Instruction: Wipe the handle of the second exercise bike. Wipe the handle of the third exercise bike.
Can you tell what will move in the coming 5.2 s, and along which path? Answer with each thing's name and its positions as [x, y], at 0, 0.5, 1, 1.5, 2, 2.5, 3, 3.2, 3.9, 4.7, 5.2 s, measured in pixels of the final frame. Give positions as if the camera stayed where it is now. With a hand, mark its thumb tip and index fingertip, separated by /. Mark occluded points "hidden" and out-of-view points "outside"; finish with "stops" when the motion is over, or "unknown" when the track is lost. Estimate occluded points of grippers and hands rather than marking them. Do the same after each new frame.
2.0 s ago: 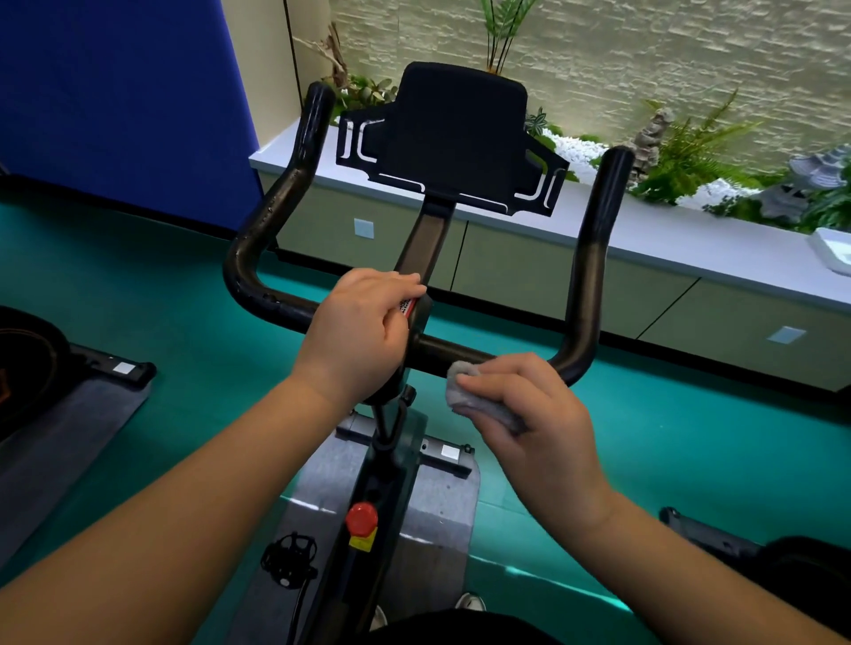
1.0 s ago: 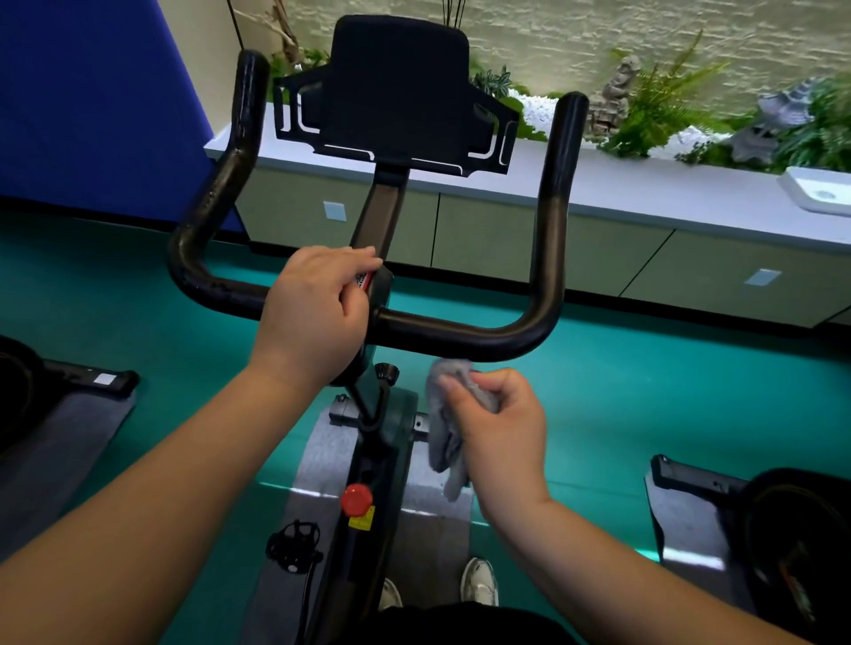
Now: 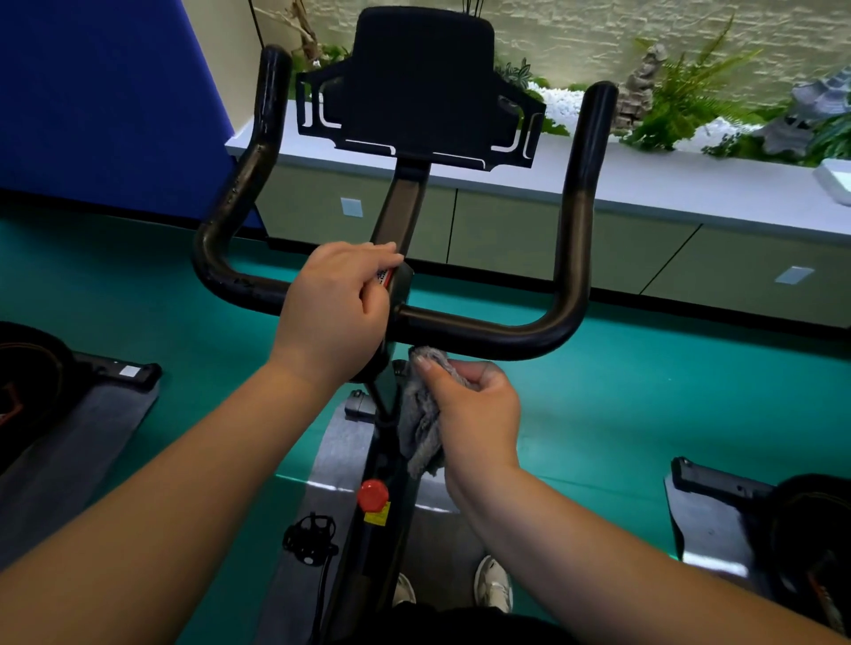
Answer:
gray cleaning cloth: [423, 403] [504, 412] [579, 377] [519, 335] [574, 263] [576, 204] [578, 137] [592, 114] [729, 223] [761, 233] [703, 171]
left hand: [365, 278]/[397, 255] [371, 278]/[395, 255] [371, 279]/[395, 256] [372, 281]/[396, 257] [418, 271]/[431, 259] [498, 212]/[512, 170] [524, 181]/[549, 108] [527, 175]/[552, 102] [650, 212]/[667, 171] [652, 260]/[642, 234] [616, 212]/[607, 197]
right hand: [420, 356]/[444, 369] [505, 368]/[531, 380] [589, 333]/[607, 330] [495, 331]/[506, 300] [548, 259]/[546, 240] [556, 206]/[553, 187] [564, 125]/[566, 113] [579, 106]/[578, 93] [726, 192]/[734, 180] [754, 203]/[753, 206] [685, 172]/[700, 159]

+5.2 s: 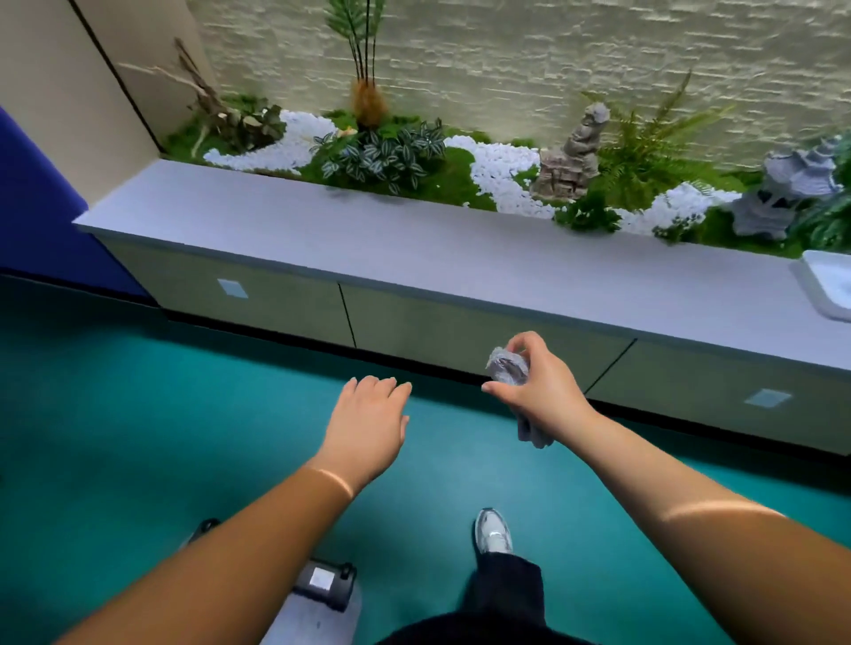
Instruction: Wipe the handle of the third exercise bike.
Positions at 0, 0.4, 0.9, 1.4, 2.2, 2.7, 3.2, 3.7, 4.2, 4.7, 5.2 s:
gray cleaning cloth: [515, 383] [460, 288] [325, 244] [207, 218] outside outside outside outside outside outside outside
left hand: [403, 418]/[403, 385] [374, 347]/[362, 323] [286, 339]/[266, 326] [193, 308]/[176, 308] [31, 323]/outside outside outside outside outside outside outside
right hand: [487, 381]/[512, 359] [438, 279]/[450, 274] [303, 237]/[315, 235] [185, 215]/[196, 212] outside outside outside outside outside outside outside

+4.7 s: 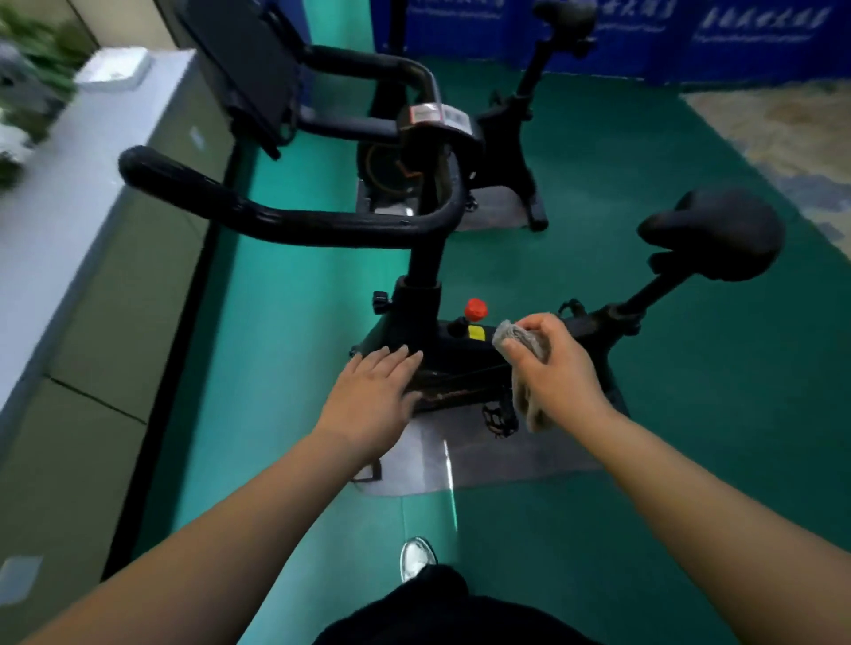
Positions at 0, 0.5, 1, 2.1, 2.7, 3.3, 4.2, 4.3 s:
gray cleaning cloth: [523, 363] [403, 159] [247, 122] [187, 150] [226, 168] [177, 168] [184, 164] [213, 173]
left hand: [420, 387]/[419, 344] [299, 209]/[283, 153] [106, 194]/[76, 144] [133, 173]/[124, 151] [120, 192]/[117, 149] [101, 203]/[119, 149] [105, 212]/[116, 149] [105, 216]/[112, 148]
right hand: [503, 337]/[514, 335] [378, 136]/[381, 120] [212, 115]/[201, 97] [161, 150]/[156, 138] [205, 163]/[198, 160] [161, 171]/[155, 159] [146, 139]/[126, 148] [178, 153]/[165, 168]

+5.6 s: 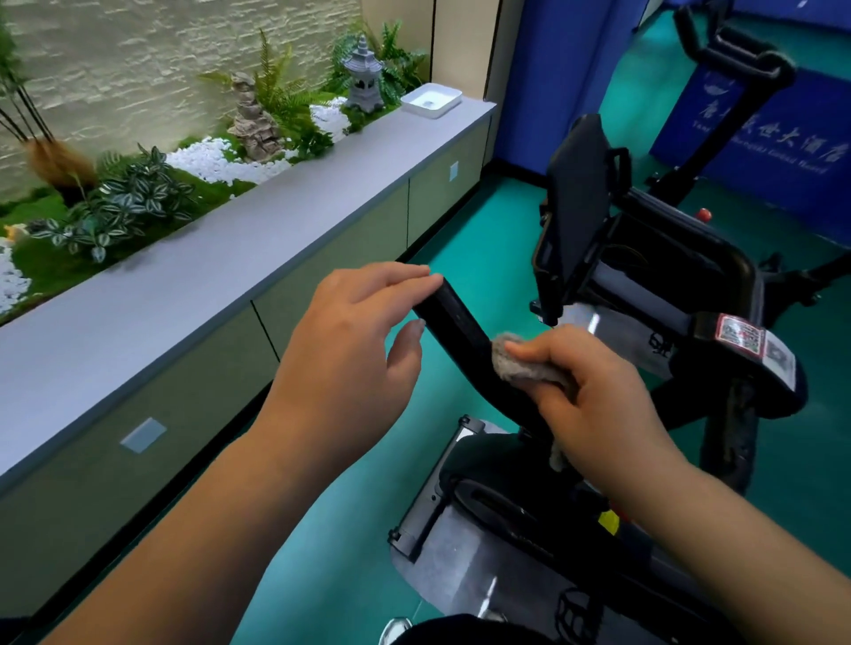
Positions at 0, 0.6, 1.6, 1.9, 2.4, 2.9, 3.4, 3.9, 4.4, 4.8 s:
gray cleaning cloth: [531, 372] [559, 411] [540, 367] [555, 375] [555, 378] [583, 426] [575, 447] [672, 487] [739, 472] [770, 429]
left hand: [412, 324]/[428, 280] [453, 334]/[460, 301] [451, 334]/[467, 306] [449, 333]/[467, 309] [456, 345]/[470, 314] [503, 399]/[517, 378] [503, 413]/[518, 383] [566, 446]/[574, 418] [654, 466]/[627, 439] [654, 449]/[628, 437]
right hand: [516, 373]/[509, 356] [548, 419]/[536, 387] [507, 353]/[504, 352] [520, 363]/[516, 367] [528, 372]/[514, 372] [553, 432]/[551, 387] [566, 454]/[557, 405] [673, 489]/[649, 453] [728, 475]/[726, 438] [751, 419]/[748, 388]

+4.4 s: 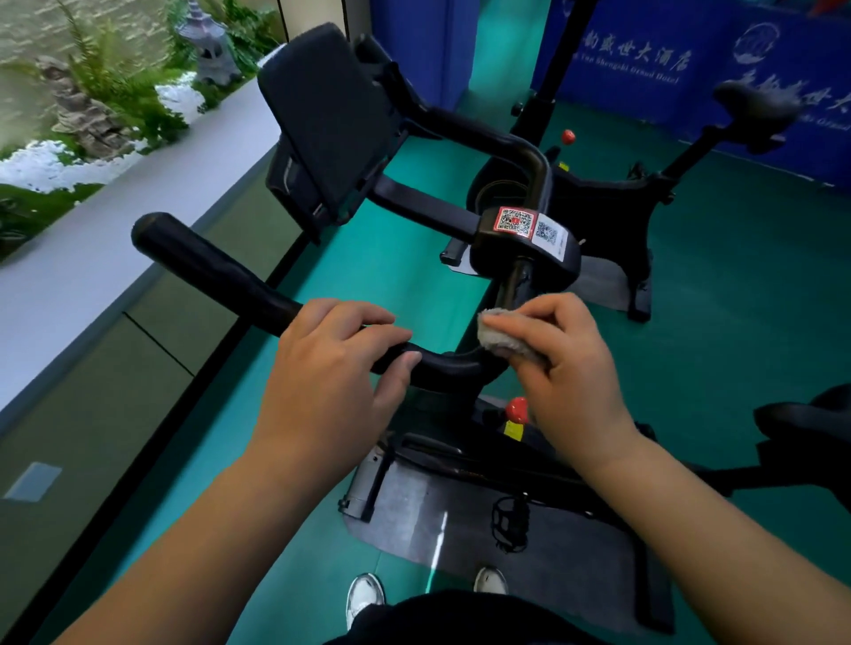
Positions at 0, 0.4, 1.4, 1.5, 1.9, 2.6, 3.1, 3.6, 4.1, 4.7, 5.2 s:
gray cleaning cloth: [507, 339] [532, 297] [523, 319] [525, 288] [504, 271] [486, 288] [480, 309] [472, 331] [466, 333] [429, 330] [365, 308]
left hand: [411, 349]/[403, 335] [414, 335]/[408, 333] [410, 321]/[413, 321] [407, 320]/[411, 319] [401, 319]/[403, 317] [387, 324]/[391, 321] [378, 333]/[385, 327] [373, 335]/[382, 327] [330, 316]/[342, 310] [272, 303]/[285, 299] [206, 272]/[211, 252]
right hand: [502, 345]/[491, 312] [514, 291]/[512, 266] [513, 319]/[501, 293] [517, 283]/[504, 265] [496, 270]/[481, 267] [491, 285]/[479, 300] [478, 319]/[466, 319] [465, 343]/[457, 341] [398, 329]/[395, 326] [375, 322]/[374, 322] [314, 296]/[310, 294]

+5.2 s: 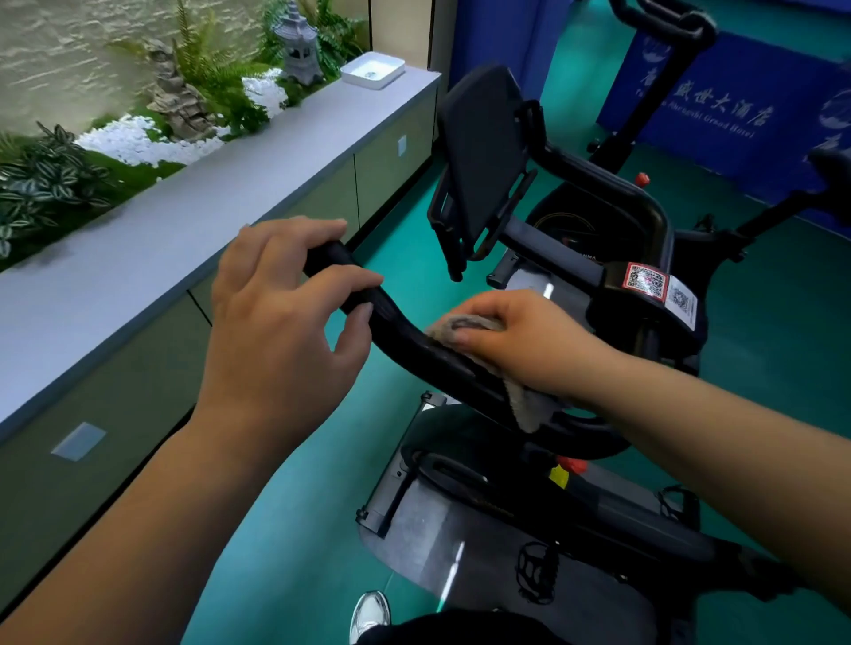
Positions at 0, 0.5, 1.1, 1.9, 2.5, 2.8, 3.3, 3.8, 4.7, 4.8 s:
gray cleaning cloth: [495, 352] [452, 337] [709, 480] [615, 465] [636, 402] [619, 433] [625, 409] [622, 441] [529, 500] [531, 478]
left hand: [361, 298]/[363, 277] [372, 300]/[374, 283] [556, 427]/[560, 397] [618, 451]/[608, 414] [660, 407]/[648, 371] [662, 403]/[651, 366] [661, 404]/[648, 368] [653, 407]/[642, 375] [548, 421]/[563, 399] [525, 416]/[549, 392]
right hand: [444, 331]/[437, 328] [417, 326]/[403, 304] [728, 431]/[725, 401] [641, 431]/[647, 404] [655, 370]/[640, 361] [628, 393]/[616, 388] [648, 362]/[650, 354] [638, 395]/[648, 383] [581, 457]/[584, 457] [593, 452]/[597, 449]

